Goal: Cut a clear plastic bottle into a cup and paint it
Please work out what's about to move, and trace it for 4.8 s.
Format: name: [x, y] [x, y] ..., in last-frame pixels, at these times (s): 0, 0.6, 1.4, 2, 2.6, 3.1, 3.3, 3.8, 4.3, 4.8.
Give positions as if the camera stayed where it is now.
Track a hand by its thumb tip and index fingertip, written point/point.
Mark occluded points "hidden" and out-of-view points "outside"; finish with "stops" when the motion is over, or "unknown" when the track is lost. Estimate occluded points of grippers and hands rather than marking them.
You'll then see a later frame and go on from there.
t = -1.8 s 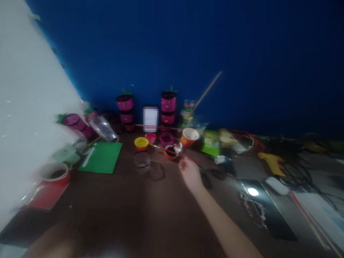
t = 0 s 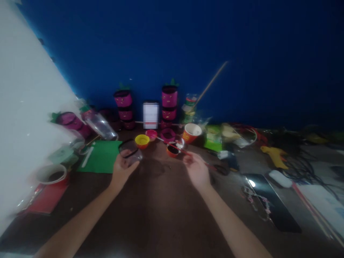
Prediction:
clear plastic cup with black rim: [131, 153] [124, 150] [127, 148] [127, 148] [126, 148] [127, 148] [126, 148] [138, 156] [145, 160] [147, 161]
long red paintbrush: [185, 151] [172, 146] [163, 148] [161, 147] [161, 147] [163, 147] [172, 147] [192, 160] [181, 167] [180, 167]
left hand: [138, 162]/[128, 151] [133, 156]/[122, 154] [133, 156]/[124, 153] [134, 157]/[124, 152] [134, 157]/[124, 152] [134, 157]/[125, 152] [133, 157]/[124, 153] [143, 165]/[138, 157] [148, 172]/[144, 161] [150, 173]/[145, 164]
right hand: [192, 154]/[190, 154] [173, 144]/[169, 144] [161, 148]/[156, 148] [159, 148]/[155, 149] [161, 147]/[156, 148] [162, 146]/[158, 147] [171, 146]/[167, 146] [200, 161]/[199, 162] [191, 165]/[189, 167] [190, 164]/[188, 167]

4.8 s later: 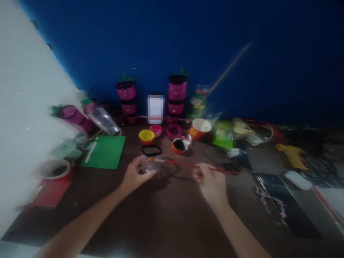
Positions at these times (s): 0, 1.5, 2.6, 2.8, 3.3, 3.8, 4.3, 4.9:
long red paintbrush: [188, 166] [194, 171] [203, 167] [203, 169] [195, 167] [198, 171] [193, 172] [203, 168]
right hand: [200, 163]/[197, 166] [201, 171]/[199, 169] [208, 167]/[207, 166] [210, 168]/[207, 168] [203, 167]/[201, 166] [206, 172]/[205, 170] [198, 176]/[197, 174] [211, 170]/[207, 169]

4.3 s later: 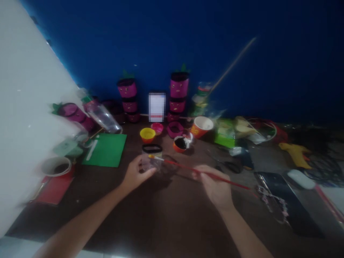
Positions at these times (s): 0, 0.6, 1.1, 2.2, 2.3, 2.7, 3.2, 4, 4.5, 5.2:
long red paintbrush: [195, 171] [205, 167] [191, 168] [192, 168] [199, 166] [196, 165] [188, 168] [210, 162] [196, 169] [199, 168]
right hand: [200, 174]/[199, 172] [213, 169]/[209, 167] [199, 168]/[193, 168] [202, 167]/[198, 166] [206, 166]/[202, 165] [205, 166]/[200, 166] [203, 166]/[198, 167] [223, 161]/[217, 162] [206, 169]/[201, 168] [207, 169]/[203, 166]

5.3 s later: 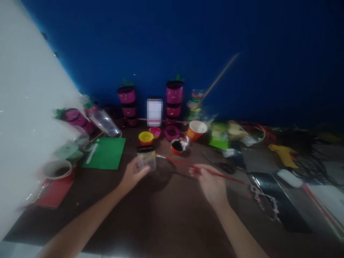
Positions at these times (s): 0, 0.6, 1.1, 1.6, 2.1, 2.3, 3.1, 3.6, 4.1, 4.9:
clear plastic cup with black rim: [147, 158] [145, 158] [144, 156] [144, 156] [146, 157] [146, 157] [146, 157] [146, 157] [150, 161] [156, 169]
long red paintbrush: [194, 168] [200, 165] [198, 164] [202, 163] [227, 150] [238, 135] [246, 112] [241, 105] [226, 125] [205, 152]
left hand: [149, 167]/[148, 160] [147, 165]/[147, 160] [147, 164]/[145, 159] [147, 165]/[145, 159] [149, 165]/[146, 158] [149, 165]/[146, 158] [150, 165]/[147, 158] [149, 165]/[146, 158] [152, 171]/[146, 155] [157, 182]/[150, 157]
right hand: [200, 168]/[197, 166] [206, 165]/[202, 165] [208, 163]/[203, 164] [213, 163]/[207, 163] [240, 151]/[232, 149] [244, 136]/[237, 134] [251, 109]/[240, 110] [237, 100]/[227, 105] unknown

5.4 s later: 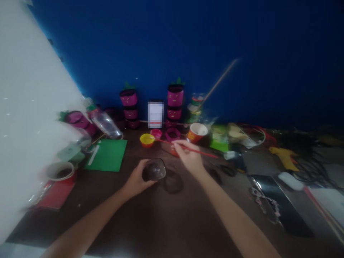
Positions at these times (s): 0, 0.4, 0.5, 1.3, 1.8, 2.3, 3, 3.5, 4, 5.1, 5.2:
clear plastic cup with black rim: [154, 171] [152, 167] [153, 167] [153, 166] [152, 166] [152, 166] [151, 165] [144, 157] stops
long red paintbrush: [178, 147] [169, 143] [169, 141] [168, 128] [162, 132] [169, 126] [171, 134] [191, 146] [191, 182] stops
left hand: [156, 180]/[151, 160] [156, 176]/[149, 159] [155, 177]/[149, 160] [155, 177]/[150, 160] [155, 177]/[150, 160] [156, 176]/[150, 160] [155, 177]/[149, 161] [149, 167]/[145, 161] stops
right hand: [174, 144]/[172, 144] [162, 141]/[161, 144] [162, 139]/[160, 142] [160, 127]/[159, 133] [159, 130]/[157, 136] [161, 125]/[160, 133] [167, 130]/[167, 137] [192, 144]/[187, 142] [190, 179]/[184, 180] [189, 175]/[184, 177] [189, 176]/[185, 178]

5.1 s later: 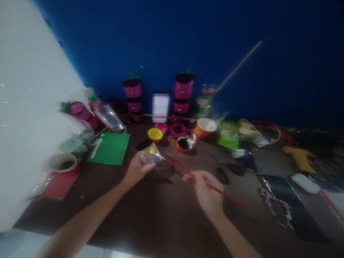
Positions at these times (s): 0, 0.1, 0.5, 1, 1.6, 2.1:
long red paintbrush: [195, 177] [196, 178] [207, 178] [193, 193] [194, 194] [198, 199]
right hand: [196, 173]/[190, 174] [197, 174]/[191, 175] [211, 175]/[203, 175] [192, 190]/[183, 187] [195, 193]/[186, 190] [198, 194]/[189, 192]

